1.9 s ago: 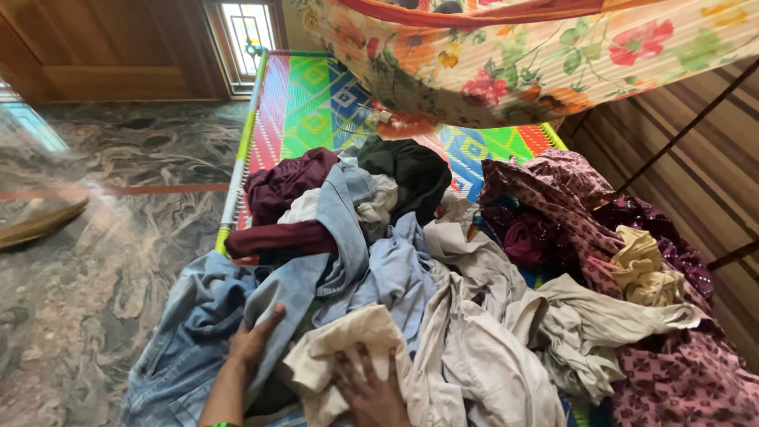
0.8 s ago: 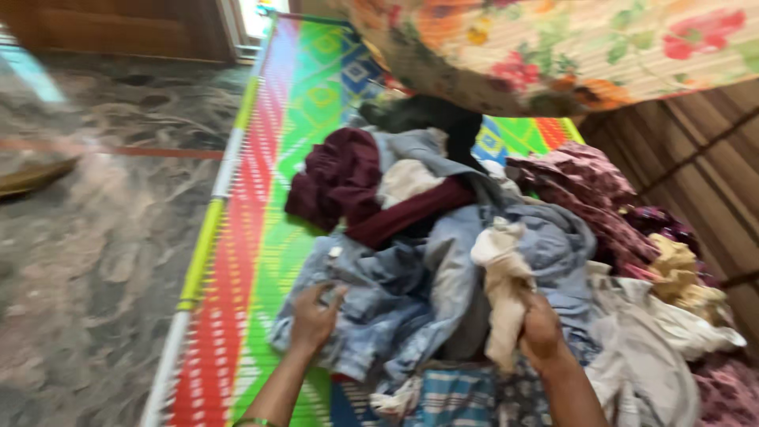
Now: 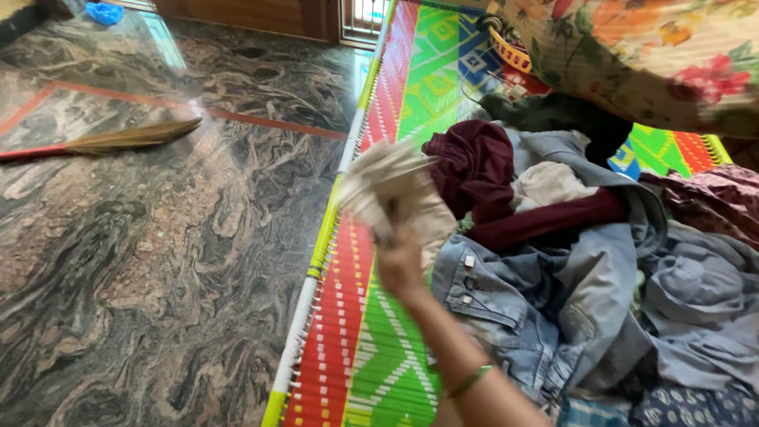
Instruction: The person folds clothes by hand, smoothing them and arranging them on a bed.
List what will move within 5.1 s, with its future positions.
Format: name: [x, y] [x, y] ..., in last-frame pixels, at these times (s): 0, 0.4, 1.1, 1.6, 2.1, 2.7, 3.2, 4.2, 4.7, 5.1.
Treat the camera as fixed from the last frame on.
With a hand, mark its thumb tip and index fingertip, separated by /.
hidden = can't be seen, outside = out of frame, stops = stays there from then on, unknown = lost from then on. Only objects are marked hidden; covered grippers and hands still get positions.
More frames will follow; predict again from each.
folded off-white cloth: [397, 196] [344, 276] [338, 264] stops
blue plaid towel: [593, 412] [593, 412] outside outside [351, 395] [343, 404] [472, 408] stops
light blue jeans: [528, 306] [528, 306] [528, 335] [547, 356] [547, 356] [525, 334] [514, 331] [463, 319] stops
left hand: [482, 386]/[468, 345] [396, 368]/[374, 335] [471, 396]/[442, 343] [362, 352]/[346, 337] [284, 282]/[283, 295] [359, 396]/[342, 350] [625, 382]/[596, 314] [589, 340]/[597, 308] [642, 337]/[644, 312] [633, 318]/[633, 292]
right hand: [378, 244]/[385, 237] [352, 340]/[353, 297] outside/[589, 409] outside/[509, 421] outside/[334, 375] [457, 385]/[459, 342] [727, 378]/[716, 354] [724, 334]/[722, 326] outside outside

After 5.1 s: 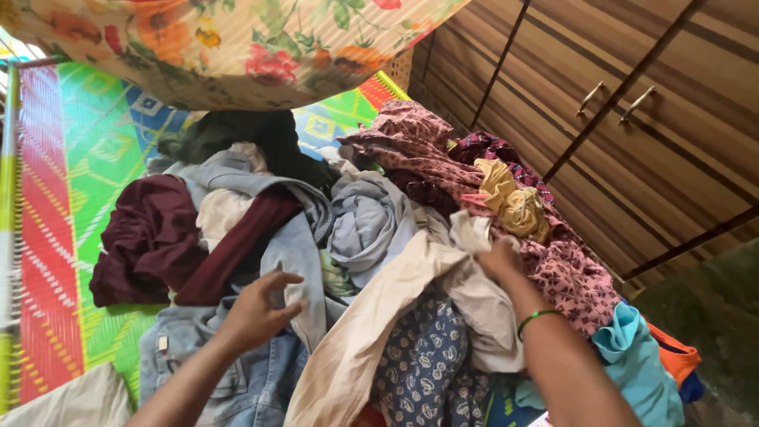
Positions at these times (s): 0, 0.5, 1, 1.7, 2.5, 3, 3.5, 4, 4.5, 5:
cream sleeveless undershirt: [477, 235] [326, 156] [244, 275] [242, 263] [233, 281] [217, 307] [225, 316] [205, 347] [202, 397] outside
beige collared shirt: [409, 285] [370, 331] [356, 339] stops
left hand: [303, 306]/[300, 280] [218, 263]/[233, 245] [231, 324]/[209, 296] [259, 373]/[259, 328] [202, 386]/[203, 368] [228, 323]/[200, 300] [151, 325]/[158, 313] [199, 328]/[214, 318] [170, 392]/[149, 365] outside/[144, 425]
right hand: [471, 254]/[489, 244] [330, 225]/[333, 197] [322, 280]/[317, 267] [258, 420]/[251, 391] [338, 207]/[332, 208] [208, 406]/[213, 391] [269, 381]/[269, 351] [192, 360]/[186, 347] outside/[264, 402] [304, 334]/[316, 322]

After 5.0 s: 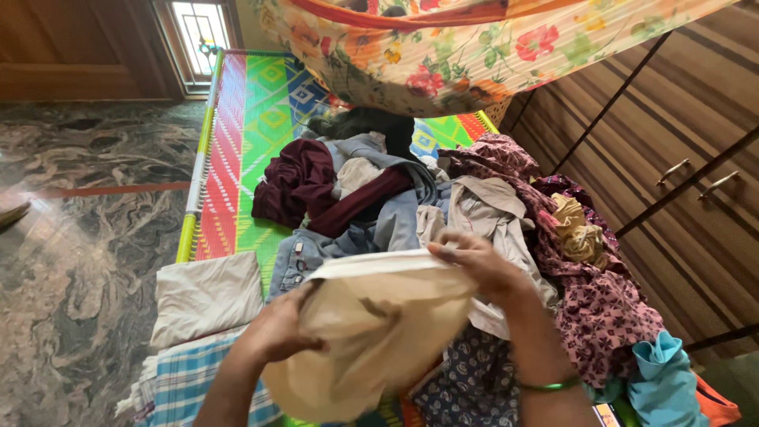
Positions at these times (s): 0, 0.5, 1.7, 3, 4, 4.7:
cream sleeveless undershirt: [365, 330] [395, 296] [390, 323] [389, 324] [401, 331] [371, 291]
left hand: [329, 336]/[318, 271] [372, 317]/[377, 308] [376, 340]/[380, 333] [356, 305]/[347, 299] [371, 318]/[366, 306] [257, 180]/[262, 171]
right hand: [434, 246]/[437, 247] [418, 286]/[426, 282] [413, 329]/[409, 323] [428, 291]/[428, 286] [409, 319]/[409, 313] [426, 274]/[422, 263]

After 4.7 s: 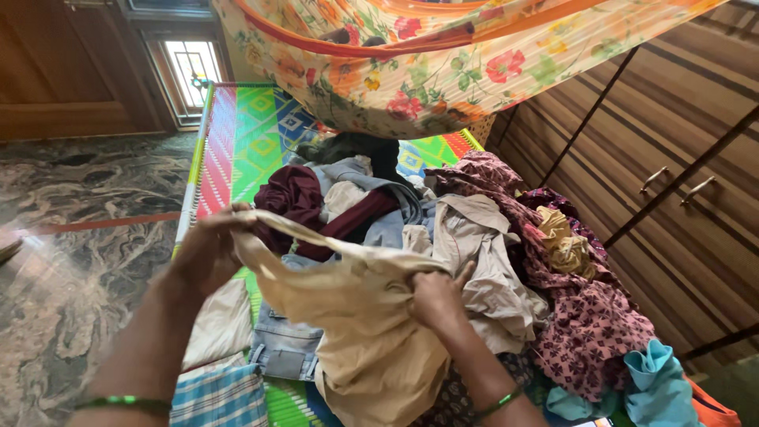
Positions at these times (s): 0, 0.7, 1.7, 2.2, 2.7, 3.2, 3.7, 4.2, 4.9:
cream sleeveless undershirt: [362, 320] [384, 117] [380, 278] [375, 259] [362, 260] [335, 280] [308, 210] [323, 225] [349, 276]
left hand: [245, 217]/[250, 208] [244, 96]/[228, 86] [372, 240]/[368, 236] [385, 209]/[389, 193] [303, 211]/[286, 203] [199, 219]/[172, 226] [90, 87]/[71, 64] [78, 155]/[70, 132] [231, 193]/[212, 182]
right hand: [417, 299]/[413, 289] [540, 2]/outside [419, 228]/[425, 220] [396, 202]/[392, 198] [419, 196]/[431, 197] [475, 201]/[474, 187] [508, 75]/[529, 45] [536, 121]/[544, 111] [452, 173]/[459, 165]

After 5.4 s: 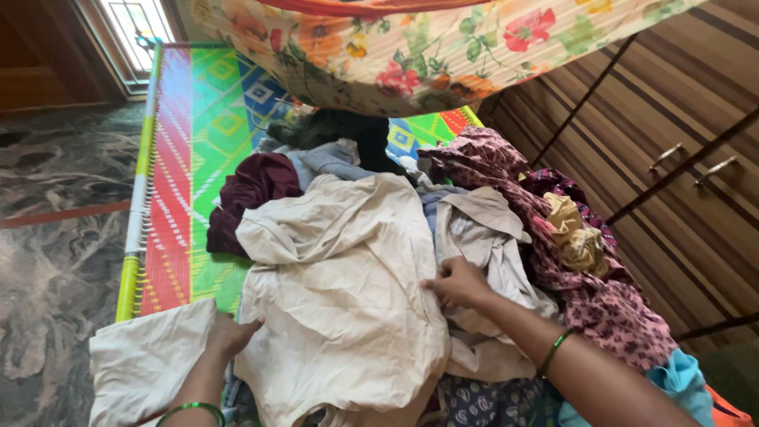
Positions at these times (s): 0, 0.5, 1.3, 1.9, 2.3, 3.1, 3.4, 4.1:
cream sleeveless undershirt: [346, 297] [343, 294] [338, 283] [339, 284] [344, 283] [339, 300] stops
left hand: [261, 321]/[227, 315] [244, 348]/[241, 351] [221, 342]/[213, 336] [253, 336]/[243, 328] [269, 382]/[279, 379] outside outside outside
right hand: [426, 282]/[440, 284] [427, 308]/[431, 296] [376, 306]/[372, 304] [412, 360]/[393, 344] [363, 386]/[379, 377] outside outside outside

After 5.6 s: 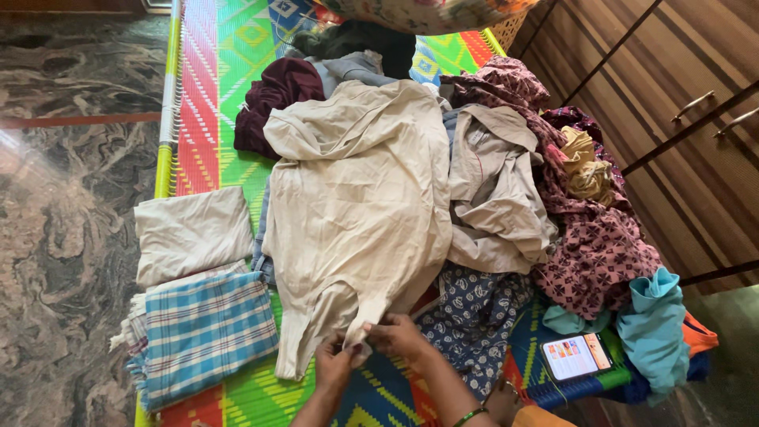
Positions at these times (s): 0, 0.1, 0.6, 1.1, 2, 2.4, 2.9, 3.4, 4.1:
left hand: [358, 345]/[355, 339] [357, 353]/[360, 345] [376, 388]/[379, 377] [292, 282]/[288, 279] [276, 253]/[280, 240] [249, 245]/[249, 236] [246, 234]/[245, 228] [241, 231]/[244, 232] [234, 220]/[238, 222]
right hand: [367, 327]/[366, 329] [368, 321]/[366, 325] [377, 339]/[379, 335] [423, 286]/[436, 274] [438, 264]/[441, 239] [457, 256]/[452, 238] [453, 253]/[457, 245] [464, 251]/[462, 253] [492, 204]/[483, 213]

